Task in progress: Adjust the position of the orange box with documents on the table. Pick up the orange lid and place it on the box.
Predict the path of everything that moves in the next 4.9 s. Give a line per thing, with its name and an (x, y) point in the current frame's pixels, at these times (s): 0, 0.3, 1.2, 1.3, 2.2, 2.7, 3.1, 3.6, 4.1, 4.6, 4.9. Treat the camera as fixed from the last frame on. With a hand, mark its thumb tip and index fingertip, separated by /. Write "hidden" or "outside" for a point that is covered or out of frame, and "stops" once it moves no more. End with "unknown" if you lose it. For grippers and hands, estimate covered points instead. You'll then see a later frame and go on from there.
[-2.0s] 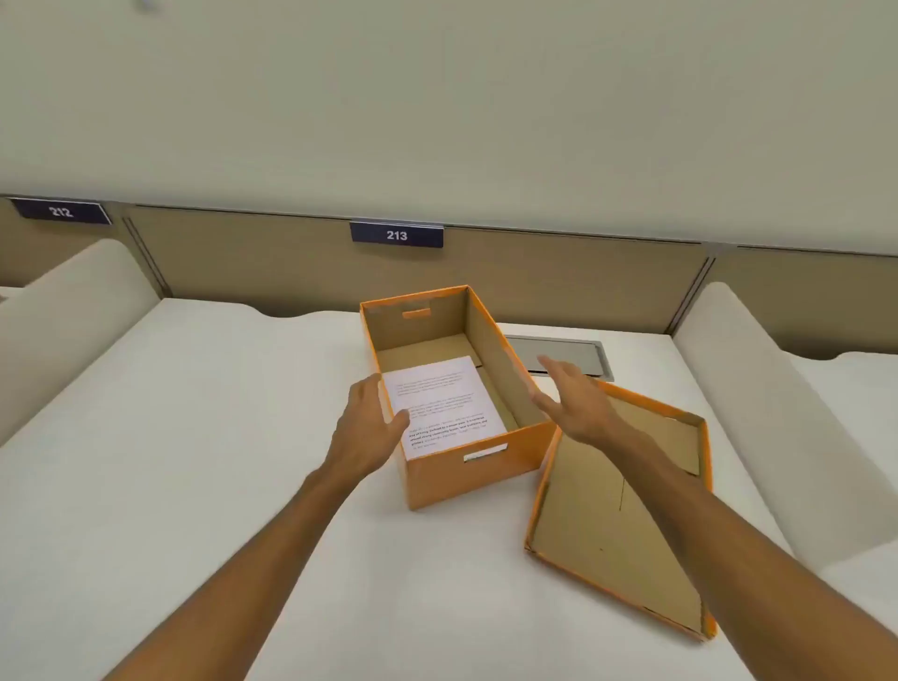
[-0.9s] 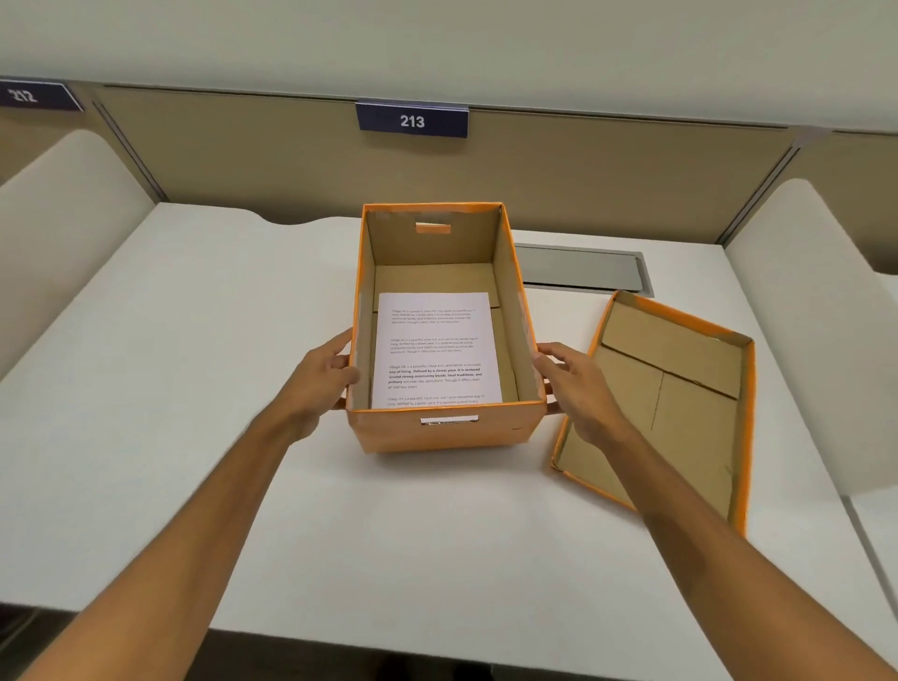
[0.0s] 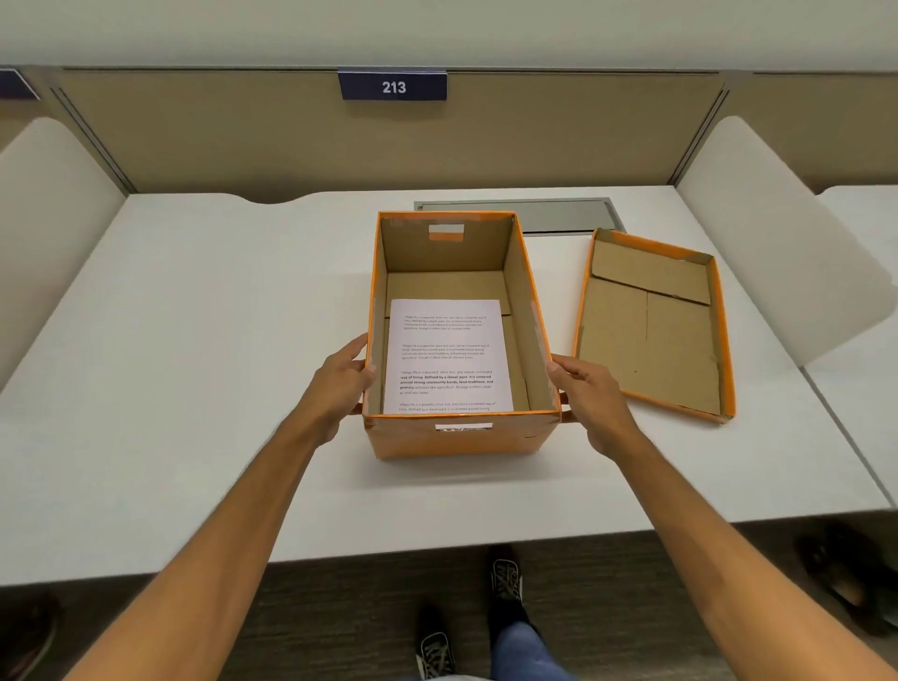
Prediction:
orange box lid: (652, 326) (652, 326) (652, 326) (652, 326) (656, 321) (660, 284) (644, 205) (685, 140) (687, 75) (548, 167) (480, 234)
left hand: (375, 359)/(376, 330) (379, 357)/(378, 327) (552, 298)/(556, 277) (595, 299)/(599, 281) (590, 359)/(579, 346) (605, 316)/(600, 303) (626, 251)/(620, 236) (693, 252)/(667, 225) (581, 168)/(529, 163) (442, 198)/(443, 206) (405, 261)/(389, 262)
right hand: (551, 363)/(531, 357) (551, 363)/(533, 357) (629, 332)/(624, 325) (643, 335)/(639, 326) (728, 379)/(733, 370) (729, 352)/(723, 338) (700, 255)/(697, 248) (657, 195)/(673, 191) (762, 118)/(785, 93) (658, 186)/(657, 155) (581, 257)/(575, 233)

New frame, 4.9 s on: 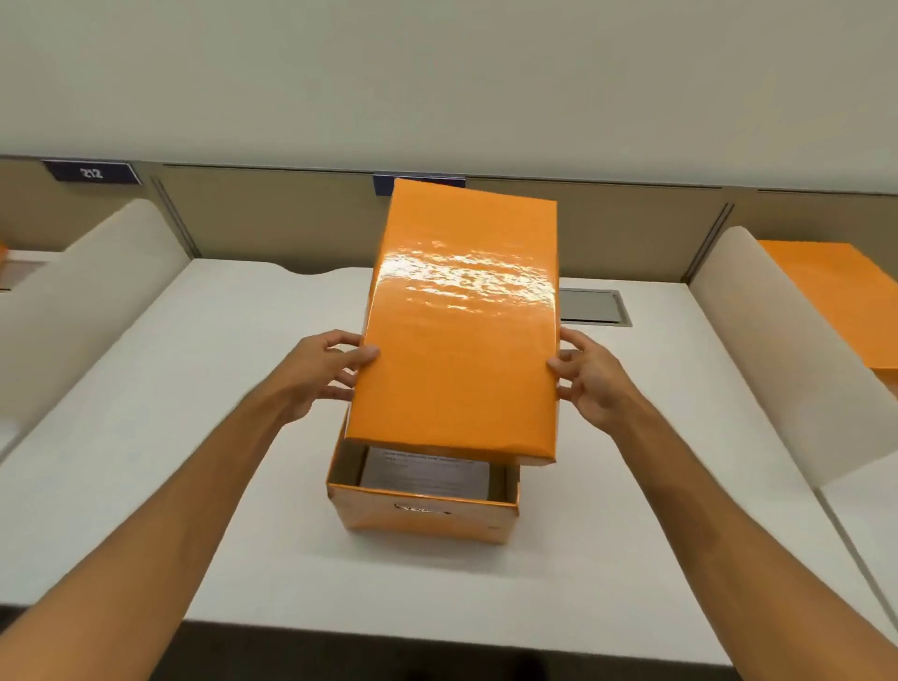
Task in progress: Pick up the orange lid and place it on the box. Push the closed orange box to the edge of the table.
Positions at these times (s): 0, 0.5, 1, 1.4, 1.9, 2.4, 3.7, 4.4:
orange cardboard box: (425, 494) (425, 494) (425, 494) (425, 494) (425, 494) (425, 494) (425, 512) (387, 458)
orange box lid: (462, 323) (430, 387) (432, 393) (432, 395) (435, 395) (439, 401) (435, 392) (385, 345)
left hand: (379, 344)/(371, 343) (353, 405)/(355, 409) (351, 404)/(354, 404) (352, 405)/(354, 401) (375, 322)/(360, 305) (377, 308)/(376, 322) (362, 375)/(357, 372) (326, 356)/(303, 339)
right hand: (549, 354)/(548, 330) (501, 398)/(507, 391) (503, 398)/(507, 394) (502, 397)/(512, 393) (497, 347)/(514, 326) (500, 321)/(513, 306) (514, 385)/(522, 378) (434, 355)/(462, 325)

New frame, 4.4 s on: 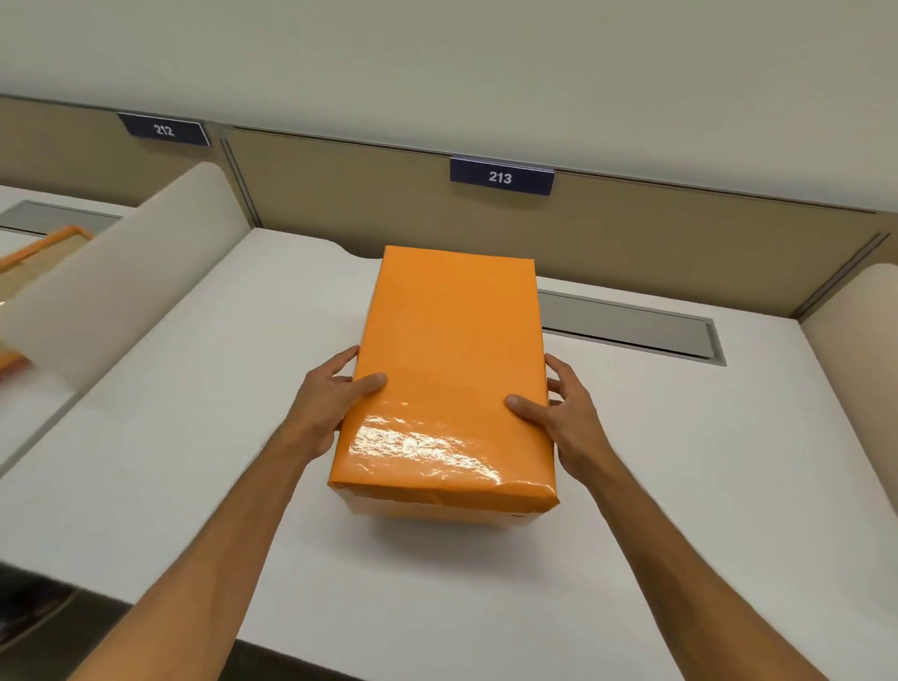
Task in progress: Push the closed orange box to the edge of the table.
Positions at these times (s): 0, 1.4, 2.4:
orange cardboard box: (441, 508) (217, 327) (207, 327)
orange box lid: (452, 372) (246, 244) (239, 245)
left hand: (384, 375)/(359, 347) (199, 241)/(198, 231) (195, 236)/(180, 224)
right hand: (509, 394)/(540, 354) (269, 250)/(318, 240) (279, 247)/(315, 245)

